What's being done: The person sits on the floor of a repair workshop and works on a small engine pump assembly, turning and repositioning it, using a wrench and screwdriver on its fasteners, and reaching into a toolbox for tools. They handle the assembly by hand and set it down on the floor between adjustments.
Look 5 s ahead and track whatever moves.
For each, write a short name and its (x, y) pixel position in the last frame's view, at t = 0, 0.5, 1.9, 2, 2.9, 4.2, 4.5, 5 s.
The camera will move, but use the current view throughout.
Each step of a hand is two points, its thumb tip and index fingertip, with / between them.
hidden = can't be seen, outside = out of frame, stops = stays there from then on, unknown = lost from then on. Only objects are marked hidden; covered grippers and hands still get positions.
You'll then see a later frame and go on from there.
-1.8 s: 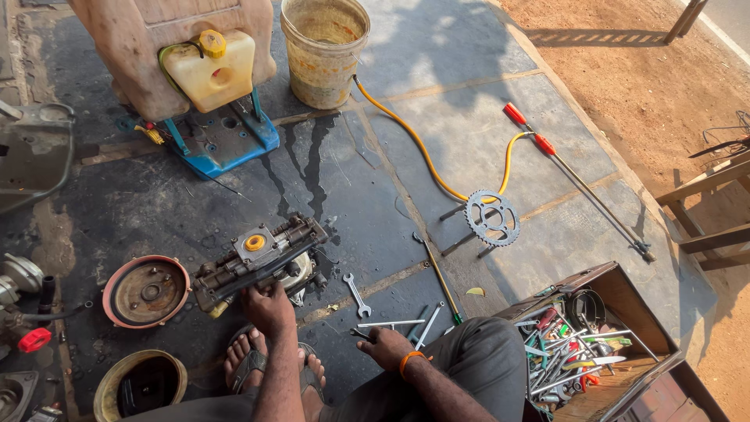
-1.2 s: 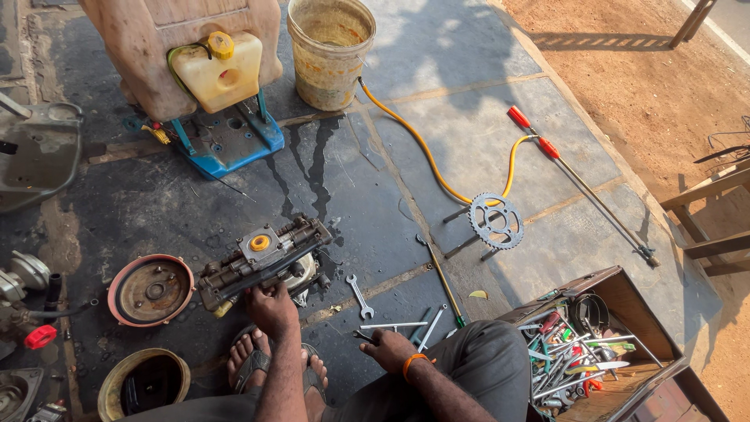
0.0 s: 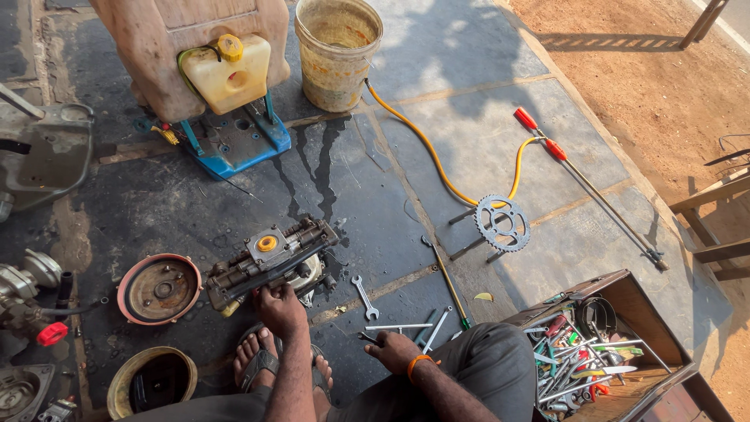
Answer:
small engine pump assembly with yellow cap: (274, 263) (273, 263) (274, 264) (275, 264) (277, 263) (294, 267) (298, 265) (293, 261)
left hand: (286, 285)/(277, 282) (287, 283)/(273, 283) (285, 284)/(275, 281) (285, 285)/(275, 281) (285, 283)/(273, 278) (296, 288)/(286, 286) (296, 287)/(289, 284) (271, 291)/(268, 286)
right hand: (366, 347)/(377, 349) (367, 348)/(379, 351) (366, 348)/(379, 351) (367, 349)/(379, 352) (358, 334)/(368, 325) (288, 286)/(286, 238) (286, 279)/(299, 233) (362, 278)/(370, 277)

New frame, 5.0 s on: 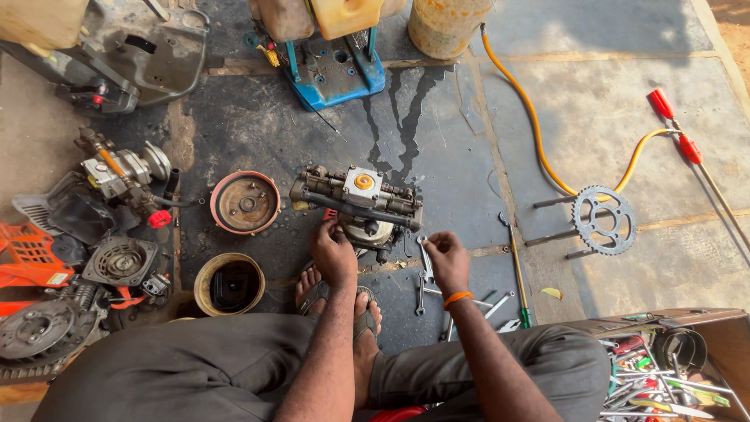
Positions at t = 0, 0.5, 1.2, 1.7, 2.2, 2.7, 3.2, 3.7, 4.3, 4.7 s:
left hand: (335, 227)/(333, 222) (252, 161)/(238, 146) (300, 182)/(271, 141) (324, 198)/(283, 136) (332, 207)/(292, 146) (300, 218)/(266, 153) (293, 216)/(261, 151) (284, 218)/(252, 154) (324, 208)/(279, 133) (321, 206)/(277, 133)
right hand: (423, 238)/(430, 238) (379, 223)/(385, 221) (391, 230)/(400, 227) (385, 231)/(393, 228) (381, 230)/(388, 229) (371, 233)/(380, 231) (371, 234)/(376, 227) (373, 232)/(380, 228) (382, 232)/(384, 234) (417, 298)/(435, 300)

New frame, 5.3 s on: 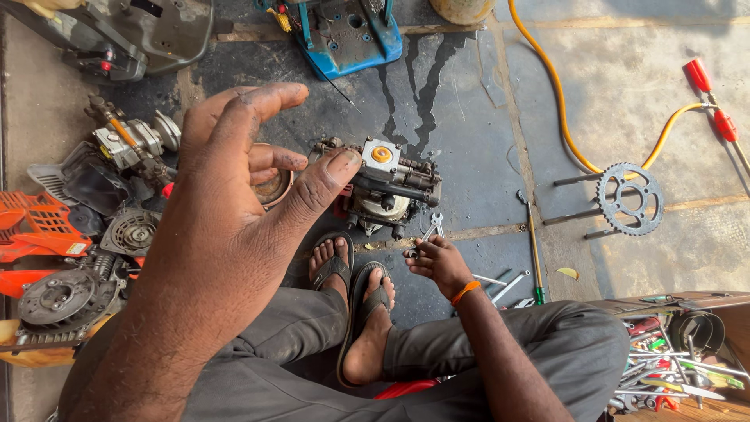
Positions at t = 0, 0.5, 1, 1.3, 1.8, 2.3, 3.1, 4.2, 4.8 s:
small dark steel wrench: (422, 239) (372, 220) (383, 209) (437, 205) (374, 223) (379, 210) (363, 224) (412, 219) hidden
left hand: (342, 172)/(294, 96) (334, 164)/(287, 97) (340, 173)/(293, 103) (335, 173)/(291, 105) (359, 181)/(310, 110) (349, 183)/(306, 114) (354, 182)/(308, 117) (364, 182)/(315, 111) (370, 189)/(314, 110)
right hand: (422, 239)/(421, 245) (370, 221)/(366, 223) (377, 211)/(370, 214) (440, 205)/(435, 207) (376, 218)/(369, 217) (380, 208)/(365, 208) (378, 210)/(362, 206) (412, 223)/(421, 220) (396, 207)/(403, 206)

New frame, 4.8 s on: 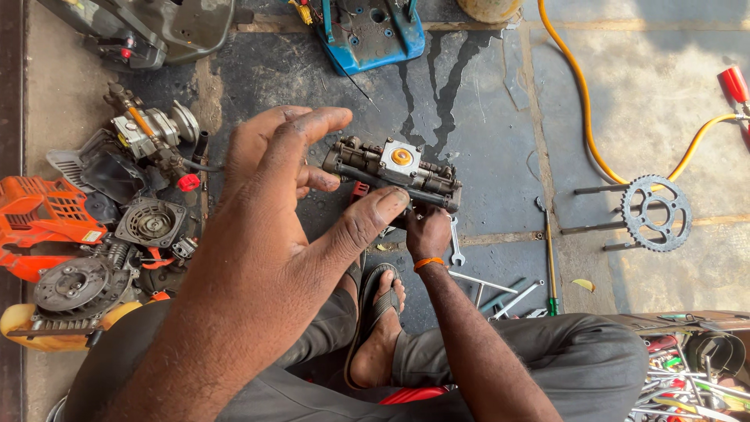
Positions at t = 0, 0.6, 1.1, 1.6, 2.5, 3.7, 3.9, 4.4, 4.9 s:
small dark steel wrench: hidden hidden hidden hidden (426, 273) (396, 210) (405, 214) (411, 226) (391, 216)
left hand: (394, 205)/(338, 116) (415, 211)/(358, 118) (408, 210)/(352, 118) (400, 204)/(342, 113) (394, 184)/(344, 110) (385, 194)/(333, 114) (384, 199)/(332, 116) (391, 211)/(363, 151) (394, 170)/(354, 143)
right hand: (409, 208)/(416, 207) (415, 211)/(417, 219) (405, 209)/(415, 205) (419, 213)/(421, 207) (428, 288)/(438, 284) (395, 211)/(384, 215) (414, 213)/(403, 219) (429, 229)/(424, 236) (390, 215)/(379, 212)

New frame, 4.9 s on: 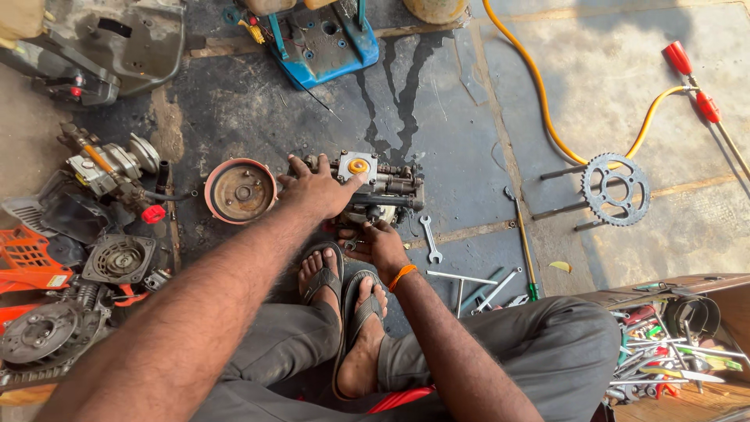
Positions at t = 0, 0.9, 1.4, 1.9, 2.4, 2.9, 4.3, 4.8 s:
small dark steel wrench: (368, 223) (369, 220) (374, 232) (368, 225) (390, 223) hidden hidden hidden
left hand: (363, 177)/(321, 155) (372, 169)/(337, 158) (375, 168)/(340, 158) (374, 169)/(342, 159) (374, 167)/(342, 157) (379, 170)/(345, 160) stops
right hand: (366, 222)/(355, 221) (375, 220)/(363, 224) (391, 239)/(384, 241) (382, 221)/(368, 222) (392, 223)/(397, 225) (381, 216)/(393, 215) (387, 214)/(394, 216) (393, 220)/(402, 216)

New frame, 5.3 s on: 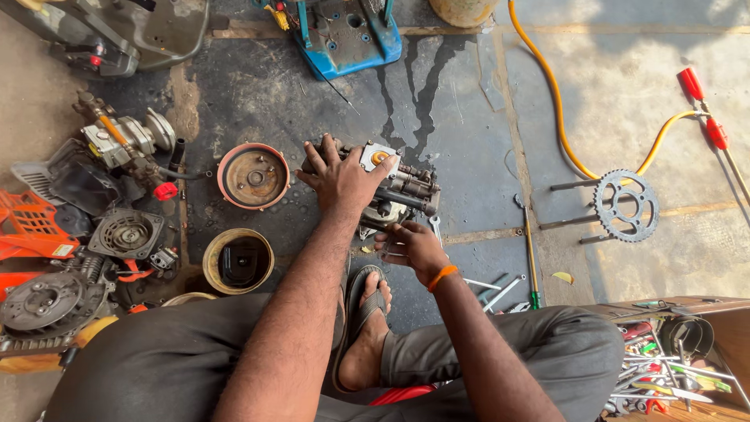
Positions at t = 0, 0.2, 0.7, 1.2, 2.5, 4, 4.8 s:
small dark steel wrench: (386, 232) (373, 234) (410, 215) (366, 235) (398, 227) hidden hidden
right hand: (397, 226)/(386, 228) (383, 220)/(371, 222) (419, 216)/(410, 223) (375, 225)/(364, 224) (403, 224)/(405, 229) (394, 215)/(405, 215) (393, 212)/(404, 211)

